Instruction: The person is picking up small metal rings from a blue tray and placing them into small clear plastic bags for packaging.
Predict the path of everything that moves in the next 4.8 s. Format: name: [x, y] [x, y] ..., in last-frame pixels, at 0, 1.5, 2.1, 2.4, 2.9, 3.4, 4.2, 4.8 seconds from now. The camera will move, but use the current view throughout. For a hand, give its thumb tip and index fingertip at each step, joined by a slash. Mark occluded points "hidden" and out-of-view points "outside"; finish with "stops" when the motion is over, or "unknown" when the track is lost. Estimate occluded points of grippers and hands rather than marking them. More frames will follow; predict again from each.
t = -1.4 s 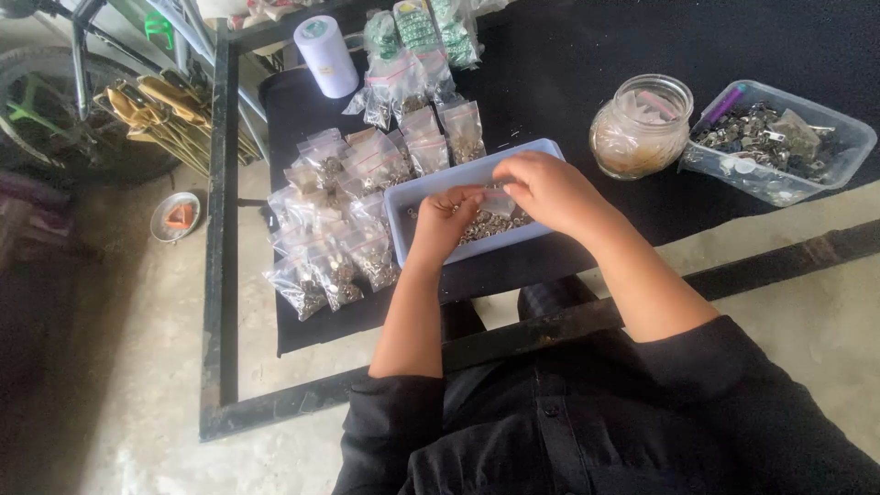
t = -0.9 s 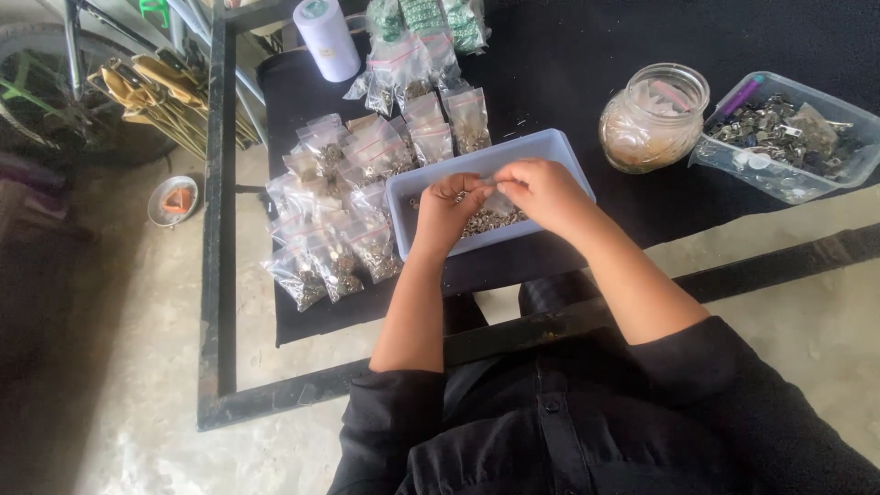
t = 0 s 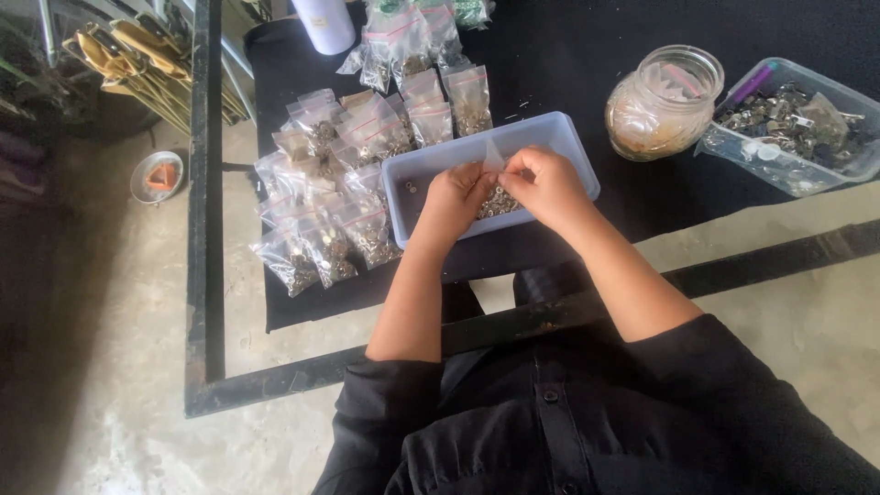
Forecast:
small clear zip bag: [492, 158] [506, 176] [473, 151] [411, 145] [422, 148] [422, 148] [425, 151] [456, 157]
left hand: [491, 179]/[486, 189] [513, 190]/[501, 158] [493, 166]/[468, 135] [431, 143]/[397, 123] [440, 143]/[413, 120] [439, 143]/[412, 120] [444, 146]/[409, 122] [484, 164]/[444, 127]
right hand: [503, 175]/[509, 174] [495, 206]/[506, 185] [512, 168]/[499, 146] [510, 183]/[521, 188] [528, 164]/[545, 175] [506, 167]/[505, 172] [493, 178]/[491, 174] [506, 197]/[497, 188]

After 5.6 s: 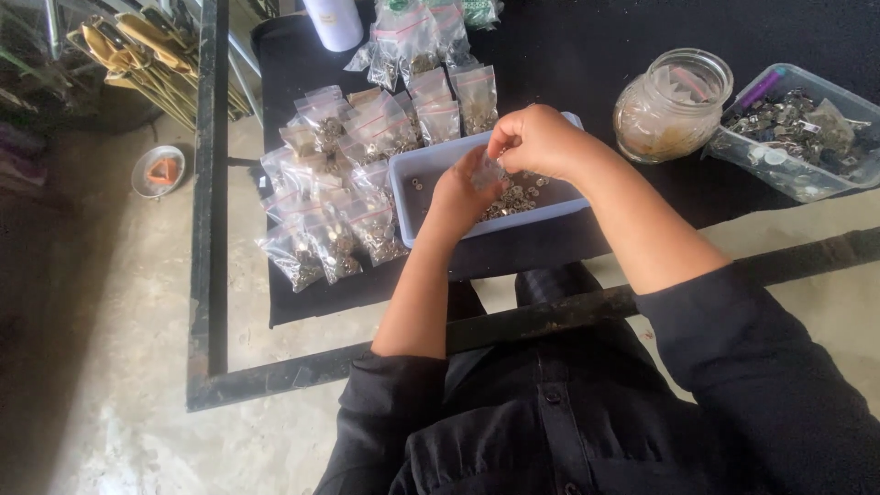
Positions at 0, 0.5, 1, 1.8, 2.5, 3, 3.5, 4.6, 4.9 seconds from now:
small clear zip bag: [485, 170] [466, 156] [454, 150] [484, 165] [472, 151] [438, 149] [462, 157] [439, 144] [437, 145]
left hand: [506, 189]/[487, 148] [489, 164]/[462, 132] [477, 156]/[445, 128] [501, 177]/[483, 143] [486, 160]/[464, 133] [458, 147]/[422, 123] [485, 162]/[454, 133] [458, 142]/[438, 127] [451, 140]/[429, 128]
right hand: [505, 165]/[494, 158] [513, 155]/[502, 153] [497, 205]/[490, 194] [511, 148]/[489, 151] [502, 137]/[486, 144] [481, 221]/[474, 210] [512, 182]/[502, 180] [518, 188]/[508, 174] [492, 214]/[489, 201]

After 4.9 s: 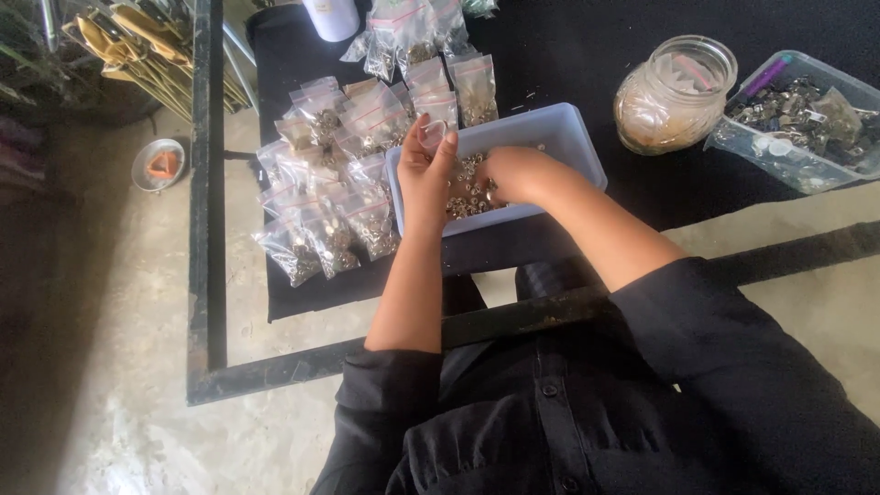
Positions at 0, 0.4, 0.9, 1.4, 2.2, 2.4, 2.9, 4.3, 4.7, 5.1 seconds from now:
small clear zip bag: [433, 136] [453, 143] [475, 155] [490, 161] [494, 162] [497, 136] [511, 26] [474, 90] stops
small clear zip bag: hidden hidden hidden hidden hidden hidden hidden hidden [678, 65] [586, 86]
left hand: [448, 132]/[425, 119] [473, 152]/[449, 128] [497, 168]/[472, 132] [494, 153]/[486, 134] [475, 143]/[485, 147] [491, 149]/[492, 141] [502, 171]/[494, 190] [498, 170]/[498, 182] [495, 173]/[494, 183] [508, 176]/[518, 169]
right hand: [491, 206]/[488, 193] [512, 175]/[507, 170] [489, 138]/[480, 140] [494, 131]/[487, 135] [494, 152]/[490, 153] [506, 142]/[503, 142] [523, 35]/[517, 36] [672, 67]/[687, 90] [696, 57]/[687, 63] [618, 81]/[618, 75]

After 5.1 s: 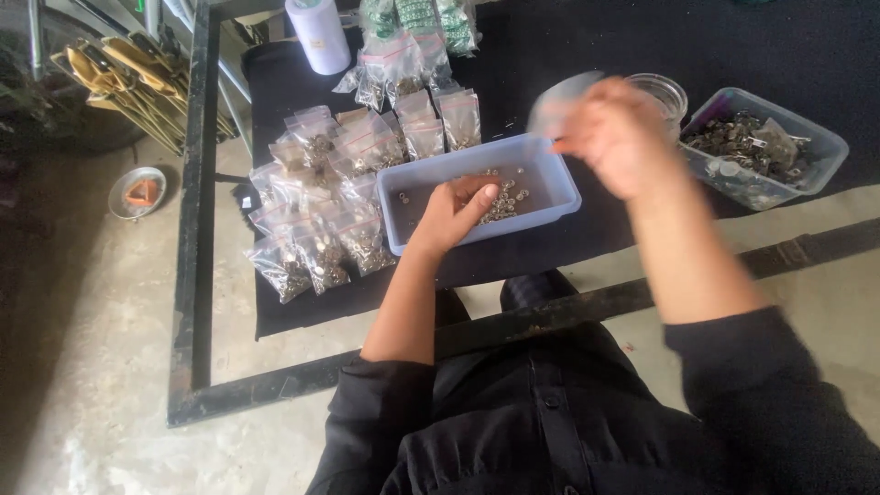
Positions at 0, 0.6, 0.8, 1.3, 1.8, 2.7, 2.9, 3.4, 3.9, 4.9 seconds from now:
small clear zip bag: [561, 110] [474, 163] [472, 159] [478, 168] [487, 184] [499, 187] [493, 194] [489, 199] [419, 153] [397, 143]
left hand: [494, 188]/[503, 185] [446, 159]/[456, 156] [467, 168]/[466, 176] [485, 180]/[466, 187] [497, 187]/[480, 187] [509, 210]/[509, 172] [512, 217]/[507, 178] [518, 217]/[508, 179] [439, 152]/[426, 134] [416, 145]/[396, 130]
right hand: [588, 106]/[587, 101] [506, 186]/[501, 179] [509, 162]/[508, 129] [494, 169]/[489, 161] [503, 192]/[500, 186] [508, 193]/[495, 197] [511, 209]/[508, 206] [517, 203]/[506, 207] [493, 184]/[480, 172] [489, 201]/[480, 186]

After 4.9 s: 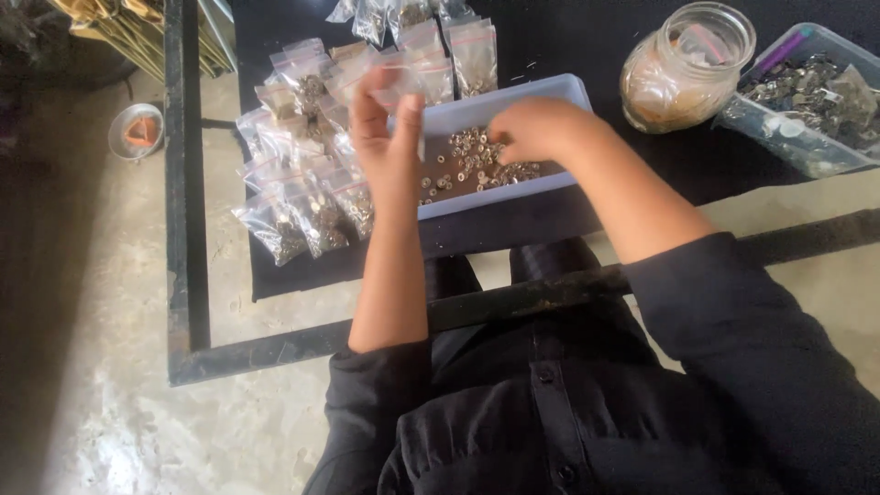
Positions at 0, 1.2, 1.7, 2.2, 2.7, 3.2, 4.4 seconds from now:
small clear zip bag: [395, 94] [484, 127] [478, 126] [474, 122] [473, 120] [434, 105] [486, 125]
left hand: [418, 97]/[394, 76] [505, 145]/[486, 113] [501, 139]/[481, 111] [498, 133]/[477, 107] [495, 130]/[476, 111] [455, 104]/[424, 86] [502, 142]/[484, 116]
right hand: [504, 160]/[494, 141] [497, 102]/[488, 98] [500, 105]/[481, 109] [494, 96]/[478, 103] [506, 96]/[481, 110] [472, 196]/[461, 162] [514, 113]/[491, 112]

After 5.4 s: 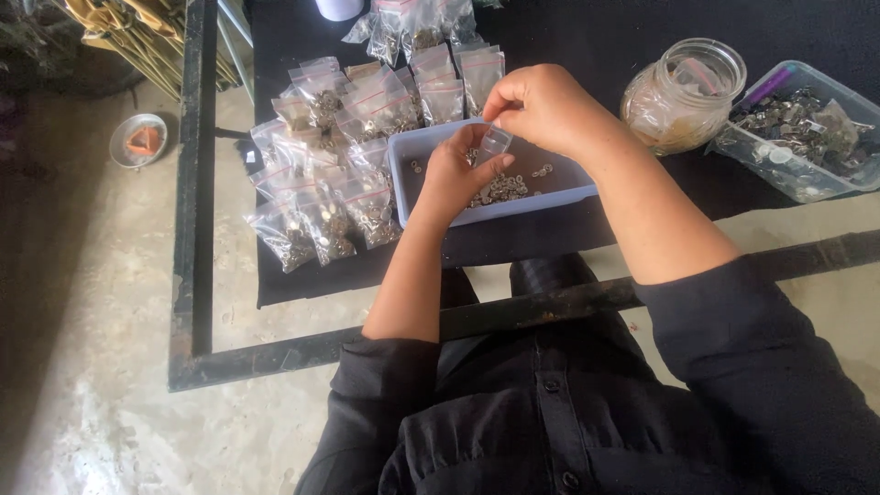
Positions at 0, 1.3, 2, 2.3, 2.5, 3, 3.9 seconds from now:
small clear zip bag: [492, 143] [480, 134] [491, 142] [490, 143] [491, 138] [468, 125] [497, 146]
left hand: [510, 158]/[493, 134] [498, 147]/[475, 125] [508, 158]/[489, 130] [509, 157]/[489, 132] [506, 155]/[490, 134] [494, 137]/[472, 117] [513, 162]/[497, 140]
right hand: [504, 118]/[488, 124] [531, 138]/[514, 130] [497, 121]/[489, 116] [509, 119]/[491, 117] [531, 113]/[502, 121] [505, 199]/[509, 185] [508, 124]/[503, 122]

